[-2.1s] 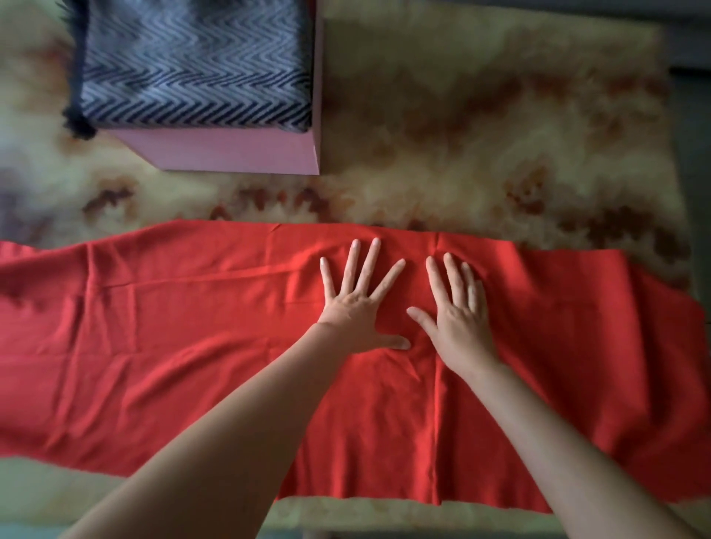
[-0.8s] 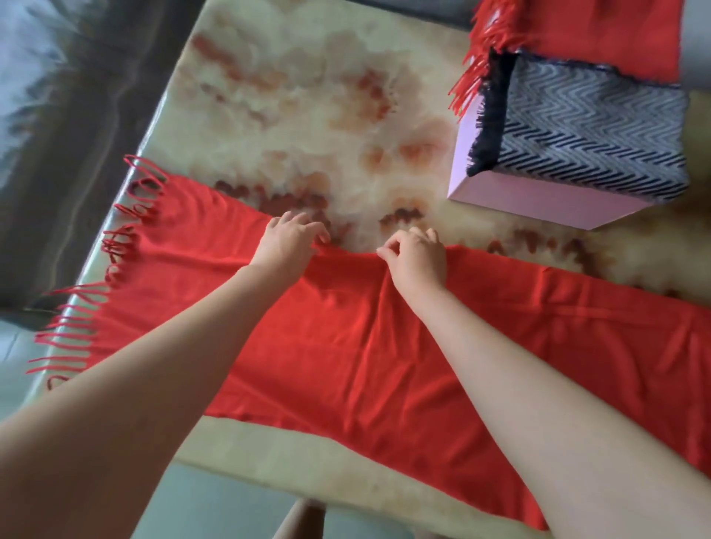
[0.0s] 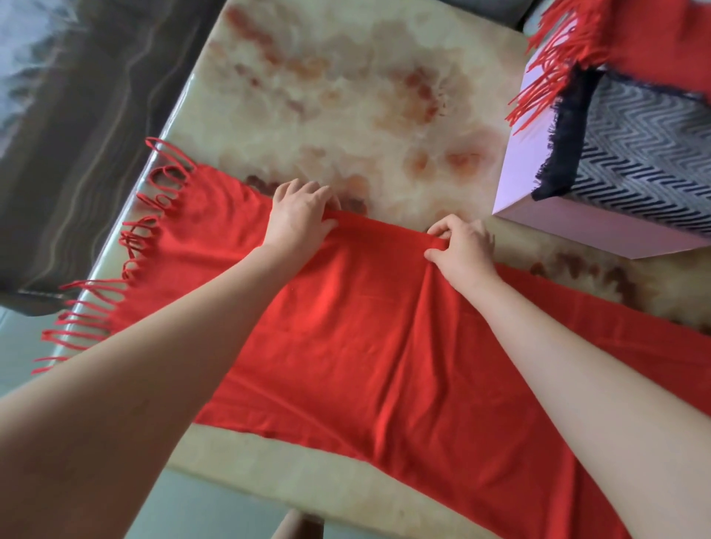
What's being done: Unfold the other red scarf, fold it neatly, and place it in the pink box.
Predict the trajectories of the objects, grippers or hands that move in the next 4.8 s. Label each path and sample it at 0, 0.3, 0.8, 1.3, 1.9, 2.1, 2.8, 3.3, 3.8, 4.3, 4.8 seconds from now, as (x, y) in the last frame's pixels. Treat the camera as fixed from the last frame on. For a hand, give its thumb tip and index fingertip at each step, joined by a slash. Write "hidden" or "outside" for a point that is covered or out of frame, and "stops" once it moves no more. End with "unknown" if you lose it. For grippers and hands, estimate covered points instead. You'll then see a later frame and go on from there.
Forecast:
long red fringed scarf: (417, 372) (401, 370) (357, 353) (330, 343) (321, 326) (323, 328) (380, 324) (445, 369) (506, 386) (489, 402) (470, 400)
left hand: (334, 219)/(333, 202) (299, 204)/(289, 185) (220, 191)/(211, 180) (216, 187)/(210, 171) (176, 154)/(183, 145) (175, 153)/(186, 141) (201, 273)/(194, 244) (280, 412)/(274, 392) (348, 458)/(341, 448) (324, 469)/(315, 461) (266, 445)/(262, 419)
right hand: (428, 249)/(431, 230) (364, 247)/(367, 218) (313, 220)/(325, 202) (267, 208)/(280, 184) (276, 191)/(275, 164) (274, 193)/(285, 178) (271, 307)/(270, 278) (357, 435)/(341, 391) (423, 476)/(429, 450) (428, 496)/(431, 496) (369, 506)/(347, 464)

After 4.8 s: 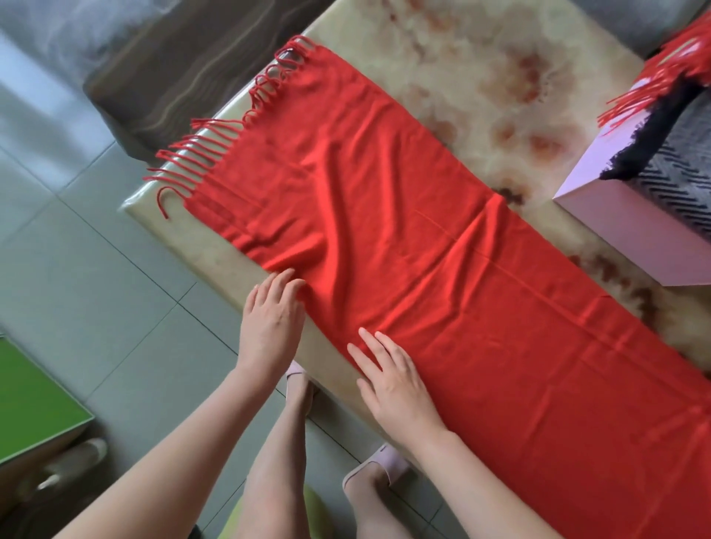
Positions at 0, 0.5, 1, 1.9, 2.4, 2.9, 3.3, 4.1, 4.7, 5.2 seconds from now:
long red fringed scarf: (478, 328) (444, 292) (423, 278) (361, 262) (364, 214) (350, 202) (349, 209) (415, 353) stops
left hand: (298, 300)/(300, 282) (215, 191)/(187, 192) (199, 182)/(189, 183) (193, 181)/(170, 169) (191, 176)/(161, 166) (178, 177)/(153, 162) (176, 181)/(136, 159) (318, 211)/(288, 170) (342, 202)/(331, 157) (457, 364)/(483, 317)
right hand: (361, 380)/(353, 346) (299, 312)/(307, 279) (289, 287)/(295, 282) (290, 138)/(281, 123) (304, 80)/(330, 49) (303, 56)/(301, 33) (300, 53)/(305, 21) (372, 162)/(394, 131) (390, 155)/(408, 124) (553, 304)/(575, 277)

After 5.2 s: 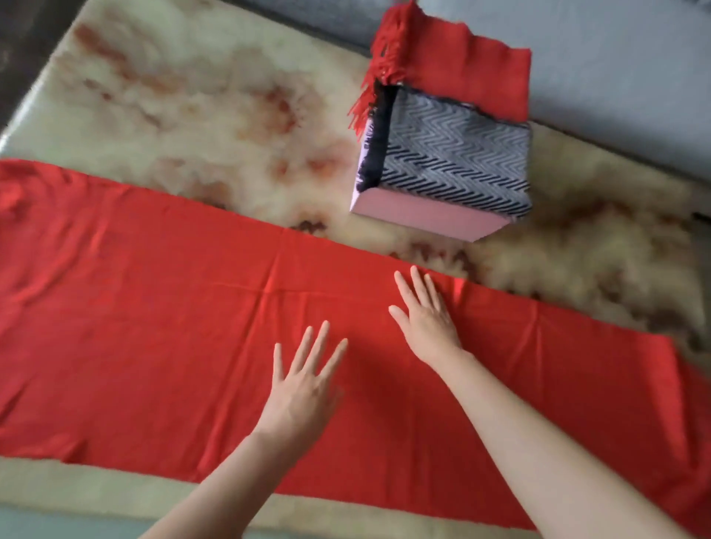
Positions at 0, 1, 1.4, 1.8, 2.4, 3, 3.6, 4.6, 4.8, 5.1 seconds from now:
long red fringed scarf: (361, 367) (361, 367) (361, 367) (361, 367) (594, 454) (623, 473) (580, 441) (533, 409) (522, 415) (531, 422)
left hand: (331, 414)/(337, 352) (555, 353)/(555, 315) (603, 411)/(622, 378) (647, 400)/(656, 368) (684, 410)/(685, 393) (677, 406)/(672, 377) (611, 379)/(620, 373) (568, 407)/(574, 398) (591, 444)/(606, 438) (662, 520)/(636, 474)
right hand: (393, 305)/(401, 271) (579, 378)/(596, 351) (610, 460)/(620, 431) (659, 513)/(667, 489) outside (664, 511)/(654, 503) outside (670, 447)/(676, 442) (641, 437)/(645, 434) (687, 434)/(696, 434)

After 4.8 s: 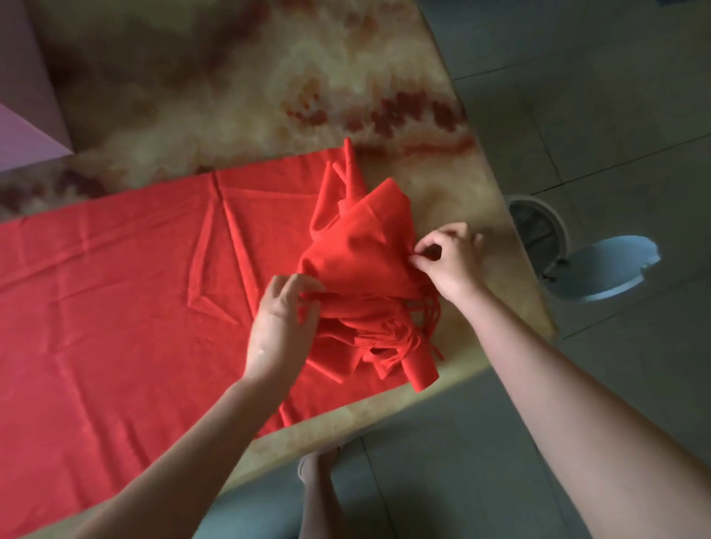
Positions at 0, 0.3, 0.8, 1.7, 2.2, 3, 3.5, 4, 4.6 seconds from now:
long red fringed scarf: (217, 322) (215, 327) (190, 331) (108, 353) (114, 346) (42, 363) outside outside outside
left hand: (311, 306)/(321, 291) (409, 342)/(377, 308) (291, 336)/(282, 313) (232, 346)/(206, 322) (279, 318)/(225, 315) (141, 360)/(129, 350) (153, 345)/(146, 340) outside outside
right hand: (409, 258)/(416, 252) (428, 231)/(433, 225) (437, 237)/(401, 222) (315, 198)/(324, 205) (297, 219)/(307, 227) (251, 205)/(252, 208) (180, 215)/(161, 220) outside outside

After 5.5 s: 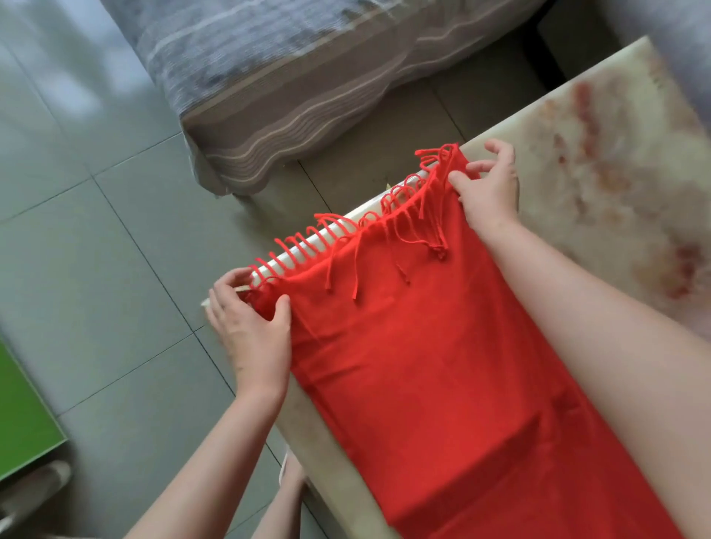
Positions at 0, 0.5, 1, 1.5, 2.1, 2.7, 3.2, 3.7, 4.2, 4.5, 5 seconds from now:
long red fringed scarf: (455, 383) (451, 392) (453, 394) (447, 391) (465, 392) (464, 403) (485, 407) (483, 411) (493, 427) (502, 436) (536, 488)
left hand: (282, 294)/(253, 272) (351, 330)/(367, 299) (308, 242)/(302, 217) (378, 313)/(386, 267) (410, 291)/(406, 240) (425, 280)/(409, 226) (505, 396)/(495, 342) (509, 397)/(519, 349) (505, 396)/(516, 349) (500, 391)/(506, 341) outside/(662, 535)
right hand: (452, 173)/(481, 146) (433, 243)/(404, 213) (432, 214)/(411, 192) (388, 217)/(352, 171) (459, 175)/(468, 173) (490, 178)/(493, 160) (575, 395)/(595, 369) (582, 376)/(599, 364) (668, 445)/(675, 452) outside outside

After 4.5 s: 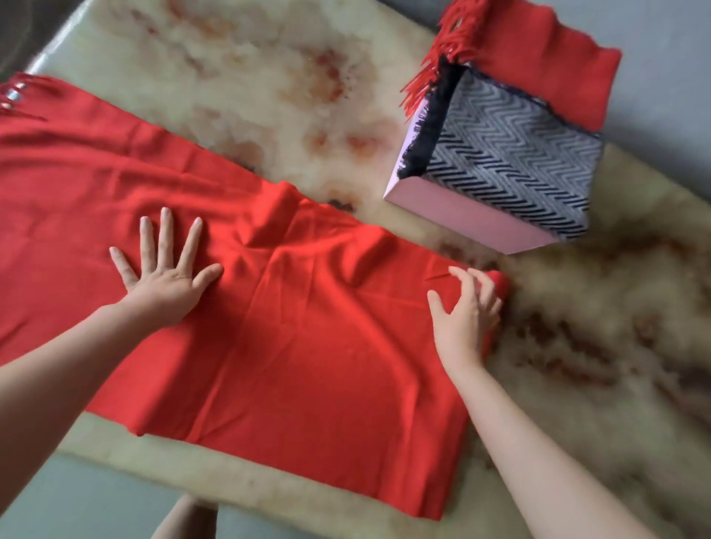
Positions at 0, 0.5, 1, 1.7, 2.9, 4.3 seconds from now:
long red fringed scarf: (250, 300) (281, 322) (329, 344) (311, 335) (321, 341) (317, 345)
left hand: (220, 265)/(194, 218) (385, 332)/(393, 291) (455, 442)/(451, 389) (392, 401)/(420, 402) (418, 447)/(416, 452) (463, 506)/(436, 517)
right hand: (431, 293)/(448, 272) (453, 392)/(469, 403) (471, 414)/(461, 395) (499, 328)/(509, 293) (508, 284)/(522, 286) (528, 299)/(528, 291)

